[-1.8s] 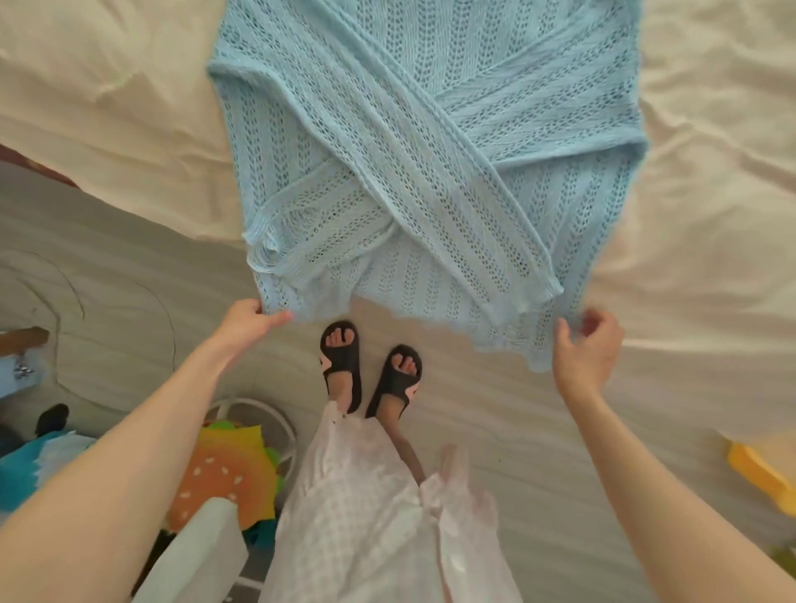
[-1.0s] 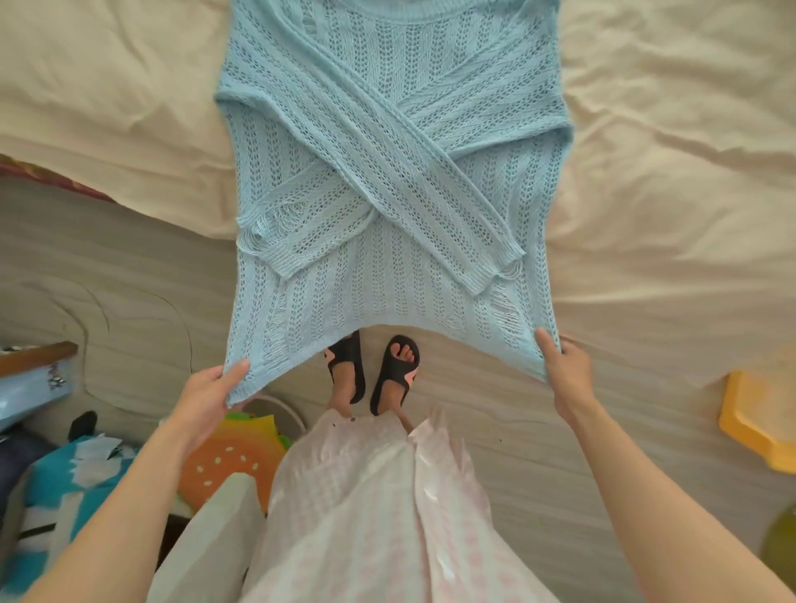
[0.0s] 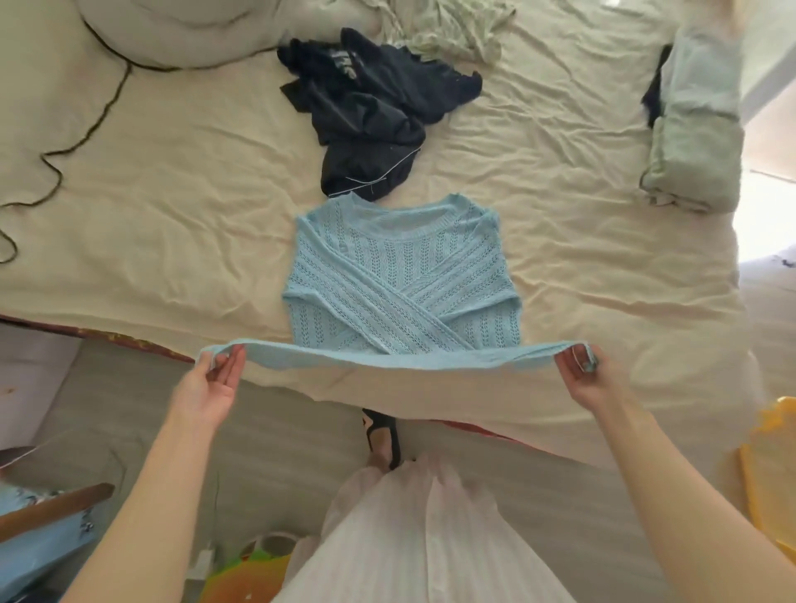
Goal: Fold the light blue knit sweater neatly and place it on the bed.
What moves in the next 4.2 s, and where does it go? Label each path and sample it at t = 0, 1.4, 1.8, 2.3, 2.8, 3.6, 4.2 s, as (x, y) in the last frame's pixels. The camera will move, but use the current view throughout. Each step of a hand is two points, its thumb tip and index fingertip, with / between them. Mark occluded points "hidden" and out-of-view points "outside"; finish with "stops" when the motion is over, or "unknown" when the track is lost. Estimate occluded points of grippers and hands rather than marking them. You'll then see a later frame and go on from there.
light blue knit sweater: (400, 292) (401, 262) (406, 252) (469, 249) (465, 251) (461, 254) (466, 258)
left hand: (210, 352)/(217, 352) (301, 305)/(297, 300) (319, 277)/(307, 272) (503, 307)/(507, 290) (430, 307)/(437, 304) (421, 322)/(439, 297) (428, 295)/(426, 291)
right hand: (584, 342)/(585, 347) (508, 310)/(510, 310) (441, 311)/(441, 295) (553, 275)/(524, 278) (504, 269)/(510, 252) (499, 285)/(520, 280) (517, 301)/(517, 312)

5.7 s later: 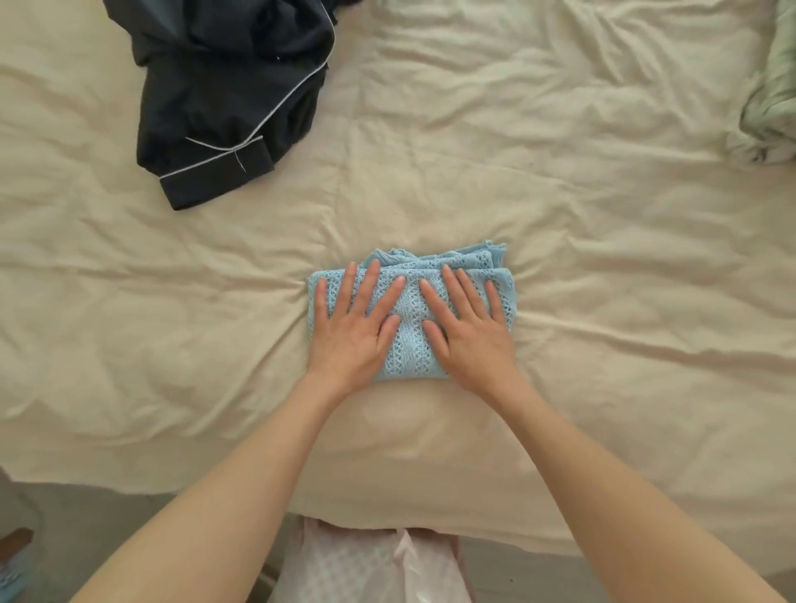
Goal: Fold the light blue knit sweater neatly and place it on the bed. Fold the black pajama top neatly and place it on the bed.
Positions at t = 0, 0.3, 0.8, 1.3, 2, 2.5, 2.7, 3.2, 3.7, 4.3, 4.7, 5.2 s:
light blue knit sweater: (410, 313) (412, 323) (407, 331) (473, 421) outside outside outside outside outside outside outside outside
left hand: (392, 317)/(396, 278) (318, 311)/(294, 292) (332, 328)/(313, 308) (333, 405)/(315, 347) unknown
right hand: (426, 320)/(425, 282) (490, 317)/(497, 315) (476, 332)/(480, 313) (656, 507)/(709, 489) unknown

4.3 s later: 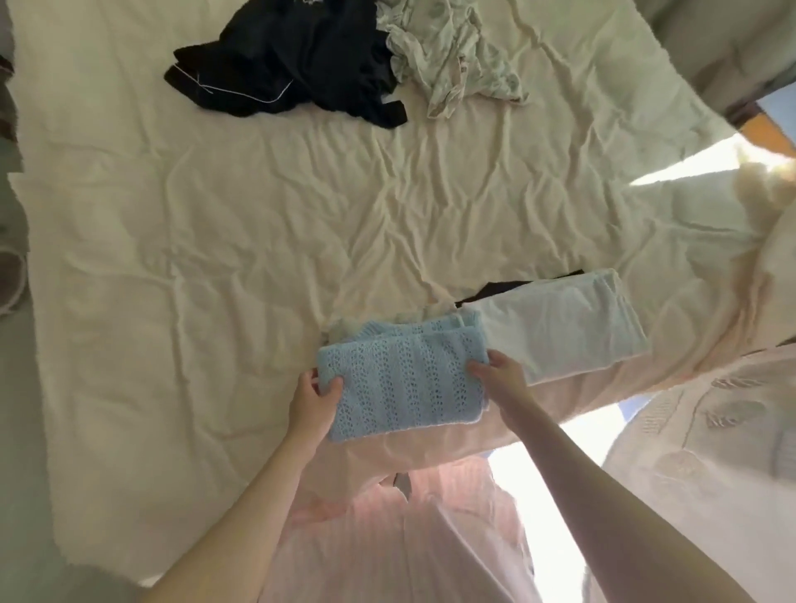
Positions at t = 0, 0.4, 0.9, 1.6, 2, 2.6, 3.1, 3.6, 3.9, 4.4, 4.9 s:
light blue knit sweater: (403, 378) (405, 357) (398, 354) stops
black pajama top with white piping: (249, 65) (249, 65) (249, 65) (249, 65) (249, 65) (249, 65) (249, 65) (249, 65) (252, 60) (192, 33) outside
left hand: (338, 375)/(324, 371) (335, 345)/(319, 337) (301, 398)/(282, 367) outside outside outside outside (58, 68)/(86, 58) (127, 111)/(157, 94) (97, 73)/(126, 52) outside
right hand: (469, 367)/(465, 356) (475, 346)/(469, 334) (413, 364)/(418, 320) outside outside outside outside (133, 90)/(162, 88) (220, 77)/(206, 86) (130, 71)/(119, 67) outside

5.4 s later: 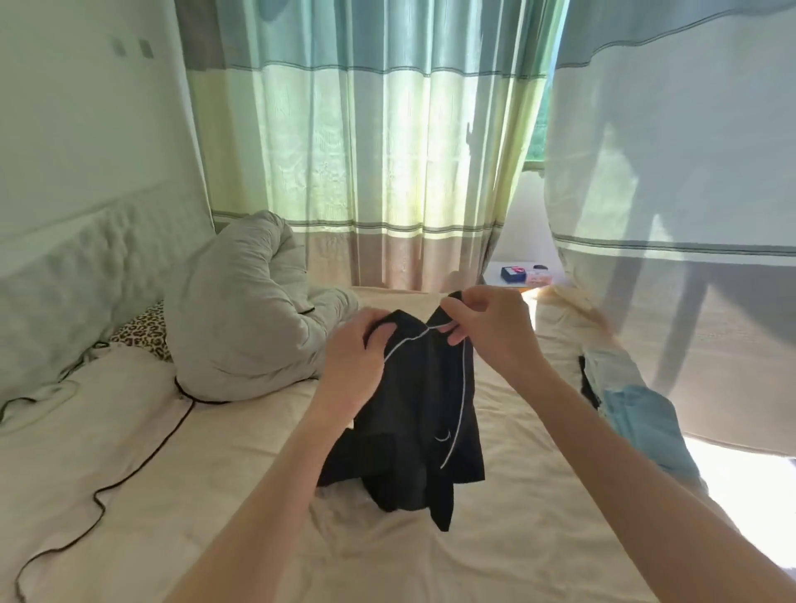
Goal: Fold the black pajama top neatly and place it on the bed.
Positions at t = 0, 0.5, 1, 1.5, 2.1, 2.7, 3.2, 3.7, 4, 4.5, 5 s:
black pajama top with white piping: (417, 404) (478, 420) (507, 348) (447, 405) (433, 416) (424, 470) (420, 509) (405, 524) (405, 521) (401, 480) (401, 452)
left hand: (389, 322)/(400, 320) (464, 329)/(443, 291) (470, 244)/(481, 242) (465, 250)/(459, 254) (374, 262)/(392, 268) (328, 341)/(345, 344) (287, 376)/(299, 386) (296, 433)/(301, 415) (290, 392)/(285, 386) (327, 337)/(318, 315) (295, 289)/(290, 262)
right hand: (442, 298)/(444, 314) (498, 229)/(501, 239) (571, 163)/(562, 180) (448, 212)/(444, 218) (477, 352)/(486, 364) (512, 381)/(525, 396) (528, 400)/(503, 399) (480, 442)/(467, 405) (482, 403)/(481, 395) (482, 379)/(467, 357) (507, 289)/(506, 281)

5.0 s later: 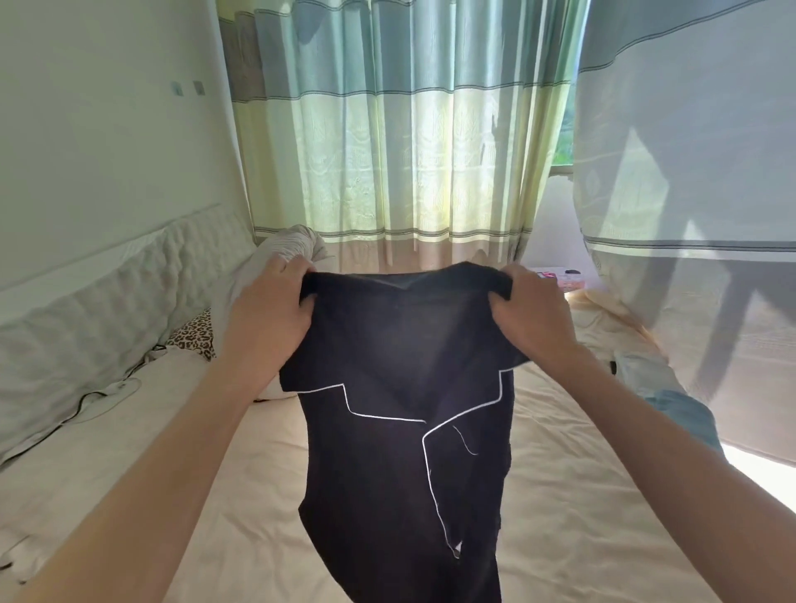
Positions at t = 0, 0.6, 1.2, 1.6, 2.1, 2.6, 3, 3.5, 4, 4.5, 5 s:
black pajama top with white piping: (408, 435) (434, 443) (466, 562) outside outside outside (416, 572) (316, 550) (317, 590) stops
left hand: (309, 286)/(307, 264) (328, 318)/(340, 319) (377, 456)/(377, 442) (307, 504)/(310, 495) (307, 438)/(286, 503) (370, 484)/(362, 501) (323, 461)/(324, 484) (202, 467)/(202, 496) (250, 576)/(227, 558) outside outside
right hand: (496, 284)/(498, 277) (532, 297)/(518, 299) (552, 429)/(530, 422) (632, 489)/(629, 494) (671, 439)/(691, 468) (471, 457)/(484, 465) (428, 423)/(444, 430) (306, 419)/(316, 422) (342, 492)/(352, 474) outside/(323, 595) (266, 601)/(273, 569)

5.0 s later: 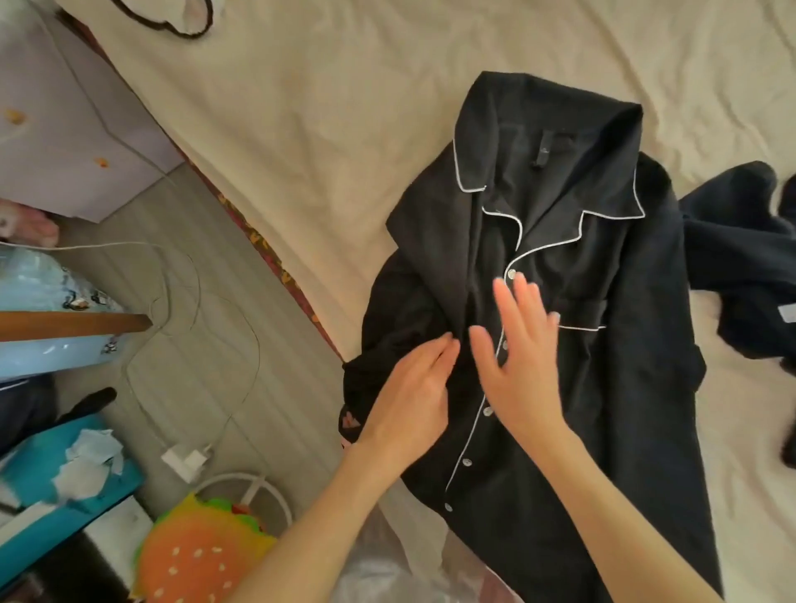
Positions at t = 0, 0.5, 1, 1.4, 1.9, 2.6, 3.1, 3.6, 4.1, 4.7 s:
black pajama top with white piping: (529, 342) (517, 341) (494, 328) (492, 326) (492, 326) (492, 326) (563, 337) (531, 336) (520, 336) (518, 332)
dark navy printed garment: (746, 261) (746, 261) (746, 261) (746, 261) outside outside stops
left hand: (453, 372)/(458, 334) (360, 282)/(358, 279) (195, 192)/(187, 171) (401, 276)/(406, 228) (605, 343)/(610, 296) (601, 354)/(596, 303) (604, 352)/(613, 303) (706, 384)/(671, 359) (564, 343)/(541, 329) (573, 272)/(564, 283)
right hand: (474, 324)/(498, 275) (442, 284)/(456, 254) (420, 292)/(444, 257) (608, 328)/(621, 304) (742, 316)/(752, 246) (713, 324)/(716, 298) outside (740, 383)/(715, 384) (714, 365)/(673, 376) (718, 353)/(683, 346)

